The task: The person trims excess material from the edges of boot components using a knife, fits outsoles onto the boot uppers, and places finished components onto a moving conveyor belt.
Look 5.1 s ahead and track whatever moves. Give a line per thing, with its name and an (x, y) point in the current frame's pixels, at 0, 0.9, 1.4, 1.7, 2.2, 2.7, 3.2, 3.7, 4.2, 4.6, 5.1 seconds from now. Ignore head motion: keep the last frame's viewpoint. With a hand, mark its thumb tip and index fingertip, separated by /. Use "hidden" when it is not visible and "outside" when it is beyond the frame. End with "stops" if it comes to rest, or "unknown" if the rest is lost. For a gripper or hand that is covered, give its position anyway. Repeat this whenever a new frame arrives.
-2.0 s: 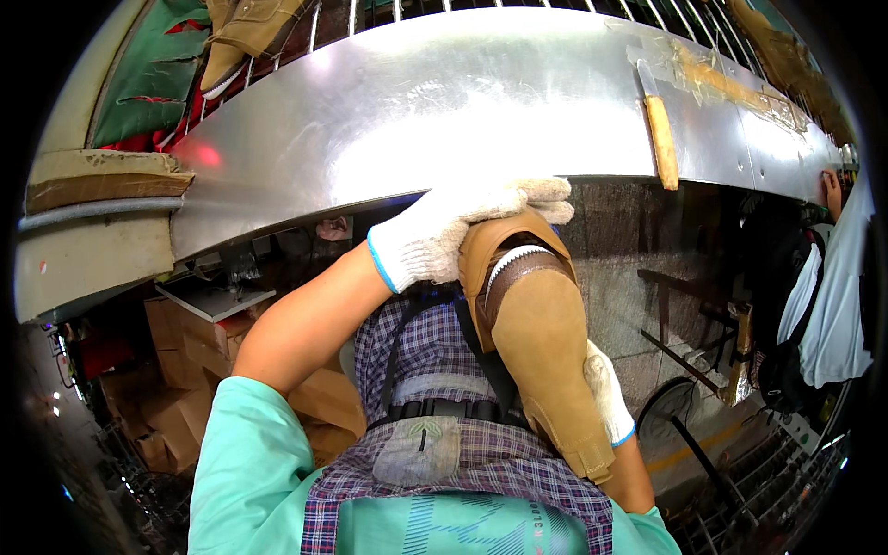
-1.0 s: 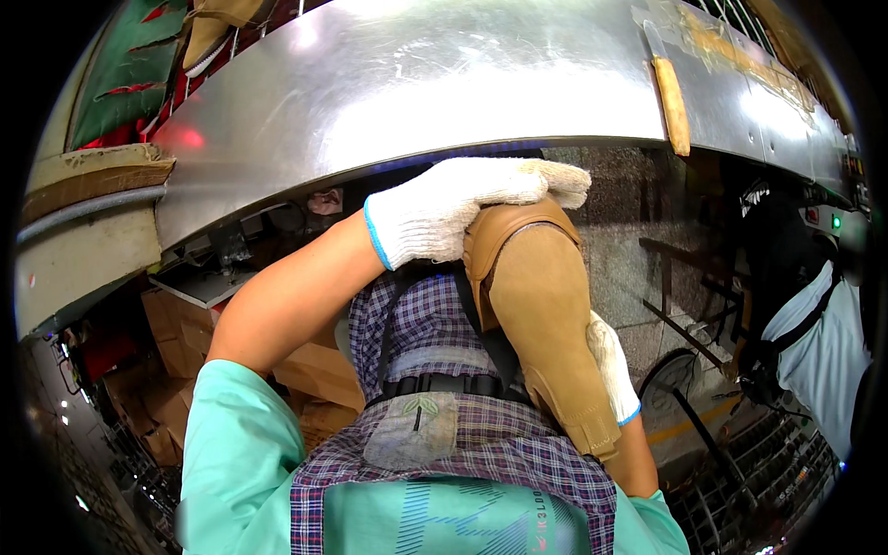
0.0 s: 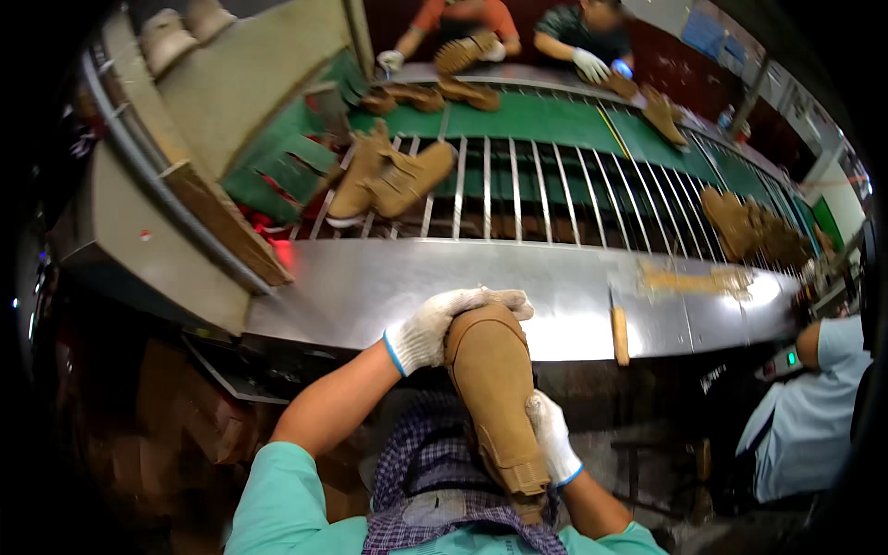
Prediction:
tan suede boot upper: (499, 402) (445, 396) (443, 435) (451, 390) (455, 394) (440, 406) (458, 415) (420, 358) (388, 275) (395, 287) (456, 299)
tan rubber outsole: (472, 322) (448, 326) (451, 324) (457, 320) (447, 317) (432, 318) (433, 356) (437, 303) (450, 227) (473, 236) (534, 261)
wooden-handled knife: (619, 327) (499, 389) (419, 346) (503, 334) (484, 294) (503, 329) (517, 313) (536, 289) (566, 251) stops
left hand: (484, 290)/(518, 297) (454, 300)/(472, 317) (457, 295)/(476, 314) (464, 292)/(486, 312) (460, 295)/(481, 305) (434, 289)/(460, 290) (449, 277)/(472, 275) (368, 368)/(389, 341) (380, 291)/(351, 240) (390, 338)/(350, 269) (425, 342)/(415, 270)
right hand: (525, 396)/(509, 393) (506, 397)/(505, 395) (417, 378)/(427, 373) (484, 352)/(498, 338) (462, 317)/(489, 298) (483, 333)/(485, 326) (536, 307)/(546, 278) (589, 259)/(554, 284) (446, 234)/(437, 202) (508, 268)/(473, 199) (572, 295)/(546, 212)

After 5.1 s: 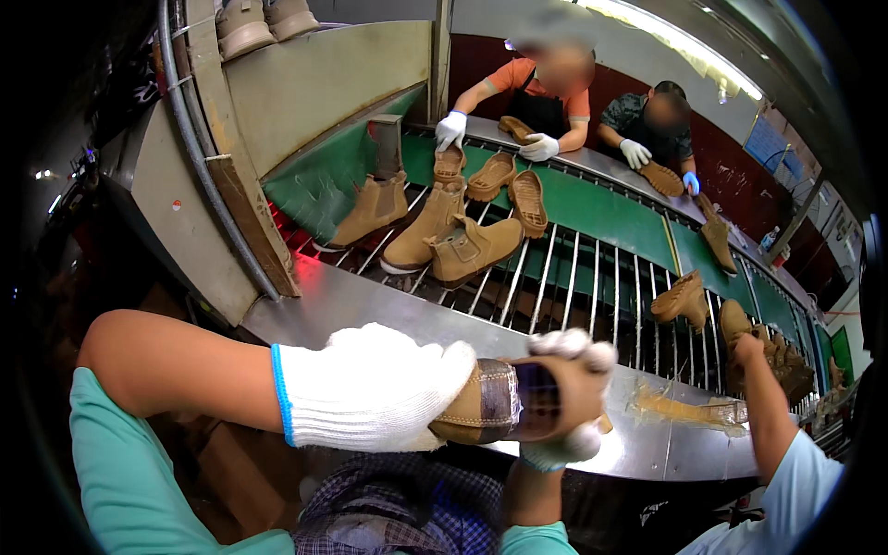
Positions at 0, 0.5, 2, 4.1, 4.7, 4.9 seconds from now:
tan suede boot upper: (475, 402) (487, 410) (488, 483) (439, 475) stops
tan rubber outsole: (562, 395) (532, 400) (530, 480) (476, 490) (468, 496) (464, 499)
left hand: (430, 431)/(446, 360) (454, 432)/(468, 362) (452, 541)/(476, 535) (376, 539)/(405, 541) (380, 535)/(406, 537) (378, 532)/(401, 534)
right hand: (584, 440)/(592, 350) (522, 448)/(551, 378) (526, 547)/(552, 523) (494, 439)/(497, 479) (462, 474)/(487, 498) (459, 481)/(481, 506)

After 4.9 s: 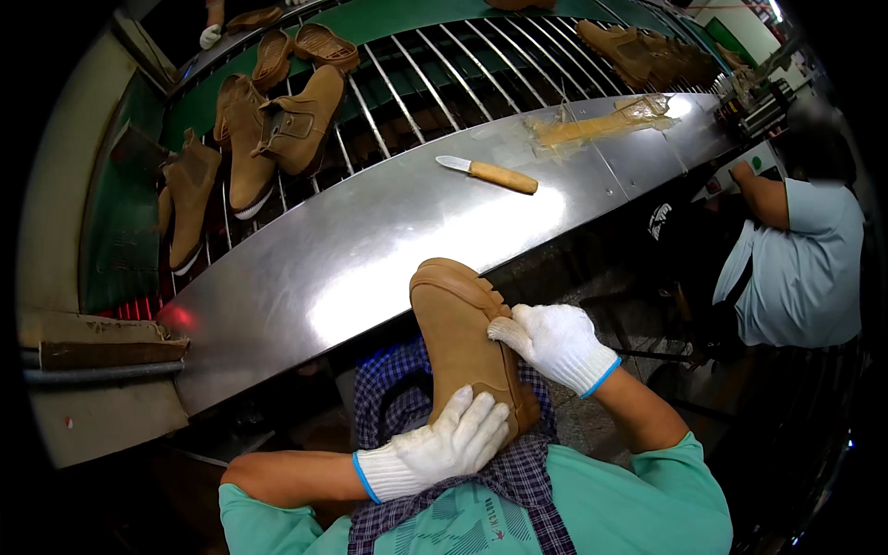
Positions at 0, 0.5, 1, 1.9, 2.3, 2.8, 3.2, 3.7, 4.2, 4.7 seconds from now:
tan suede boot upper: (465, 347) (458, 355) (449, 359) (443, 380) (250, 293) (284, 332) (255, 350) (262, 346) (267, 332) (277, 327)
tan rubber outsole: (508, 340) (504, 342) (494, 351) (496, 384) (282, 227) (253, 300) (224, 311) (237, 289) (244, 272) (252, 264)
wooden-handled knife: (488, 173) (488, 173) (488, 173) (488, 173) (481, 171) (418, 220) (322, 316) (313, 318) (322, 276) (308, 272)
left hand: (481, 439)/(497, 421) (472, 448)/(490, 427) (465, 450)/(484, 430) (460, 459)/(478, 440) (287, 342)/(235, 290) (317, 390)/(306, 392) (272, 365)/(213, 332) (274, 355)/(238, 322) (271, 342)/(243, 303) (274, 342)/(252, 303)
right hand: (489, 330)/(525, 332) (500, 377)/(536, 365) (494, 413)/(509, 354) (454, 341)/(467, 301) (483, 187)/(480, 160) (395, 246)/(387, 214) (315, 351)/(280, 312) (294, 338)/(284, 298) (320, 308)/(301, 271) (319, 302)/(293, 263)

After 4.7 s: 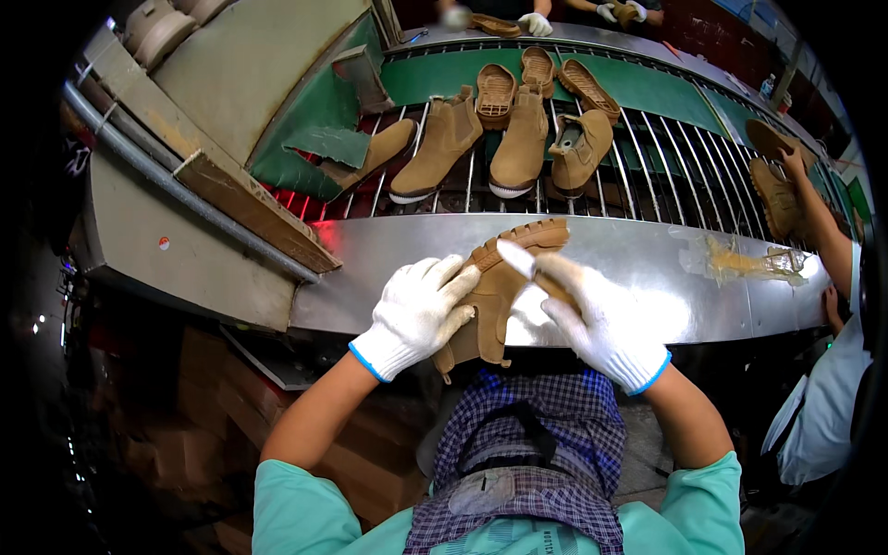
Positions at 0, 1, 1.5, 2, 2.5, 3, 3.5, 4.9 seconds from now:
tan suede boot upper: (488, 305) (515, 295) (515, 367) (486, 387) (470, 390) (690, 176) (653, 152) (653, 152)
tan rubber outsole: (506, 243) (533, 177) (522, 280) (532, 350) (511, 353) (670, 208) (674, 146) (674, 146)
wooden-handled knife: (541, 277) (638, 291) stops
tan rubber outsole: (495, 94) (495, 94) (495, 94) (495, 94) (495, 94) (495, 94) (495, 94) (515, 179)
left hand: (465, 314)/(471, 272) (538, 257)/(507, 175) (497, 256)/(527, 264) (466, 288)/(507, 270) (434, 293)/(469, 276) (466, 263)/(464, 250) (492, 201)/(489, 165) (496, 257)/(502, 221)
right hand: (551, 307)/(545, 264) (589, 313)/(585, 277) (551, 371)/(536, 357) (544, 328)/(523, 323) (506, 388)/(507, 361) (712, 210)/(676, 196) (539, 190)/(535, 191) (537, 176)/(515, 171)

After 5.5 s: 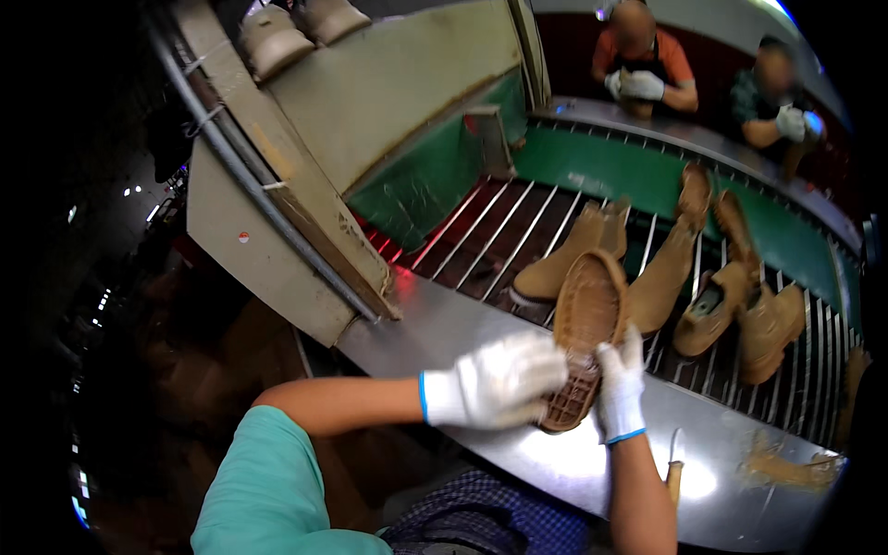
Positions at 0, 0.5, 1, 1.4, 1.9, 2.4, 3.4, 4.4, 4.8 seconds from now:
tan rubber outsole: (586, 337) (582, 344) (570, 352) (551, 372) (571, 365) (560, 357) (553, 371) (553, 365) (553, 362)
tan rubber outsole: hidden hidden (489, 140) (508, 136) (553, 141) (568, 156) stops
green curtain flap: (502, 104) (502, 104) (485, 100) (492, 106) (492, 106) (492, 106) (486, 101) (441, 105) (481, 97)
left hand: (540, 399)/(561, 370) (537, 186)/(534, 168) (492, 101)/(470, 99) (511, 153)/(498, 149) (555, 169)/(548, 159) (497, 147)/(484, 137) (488, 126)/(480, 129) (446, 152)/(443, 155) (505, 97)/(501, 107)
right hand: (603, 348)/(621, 321) (586, 393)/(621, 355) (548, 423)/(596, 398) (531, 455)/(562, 430) (557, 429)/(599, 393) (537, 425)/(572, 402) (526, 433)/(561, 412) (527, 421)/(555, 403) (529, 409)/(573, 390)

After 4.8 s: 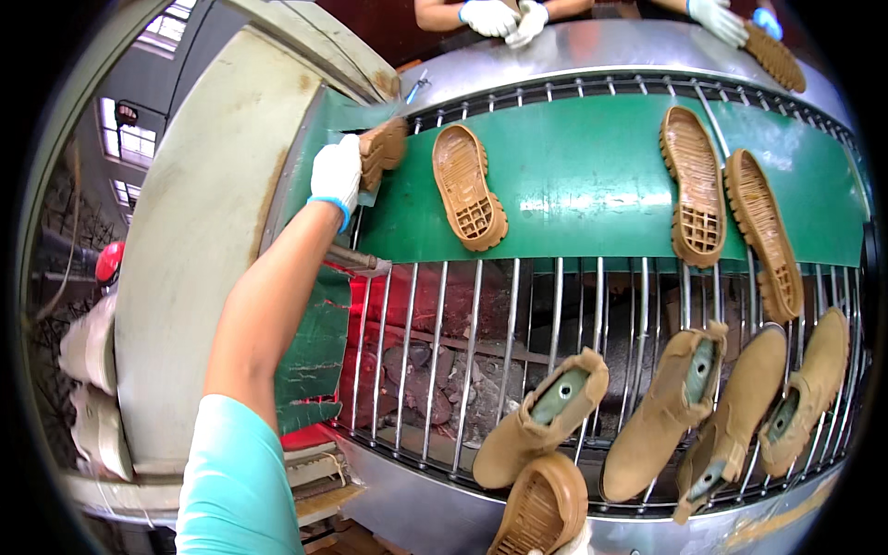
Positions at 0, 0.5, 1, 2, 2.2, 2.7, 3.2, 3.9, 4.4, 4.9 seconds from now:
tan rubber outsole: (541, 511) (548, 492) (453, 554) (449, 546) (449, 546) (449, 546) outside outside outside outside
tan rubber outsole: (380, 150) (348, 381) (386, 510) stops
tan suede boot upper: (541, 419) (541, 419) (541, 419) outside outside outside outside outside outside outside
left hand: (351, 143)/(358, 153) (310, 441)/(312, 427) outside/(433, 549) outside/(445, 554) outside outside/(533, 530) outside/(476, 526) outside outside outside
right hand: outside/(573, 507) (561, 515)/(598, 481) (503, 522)/(527, 489) outside outside outside outside outside outside outside

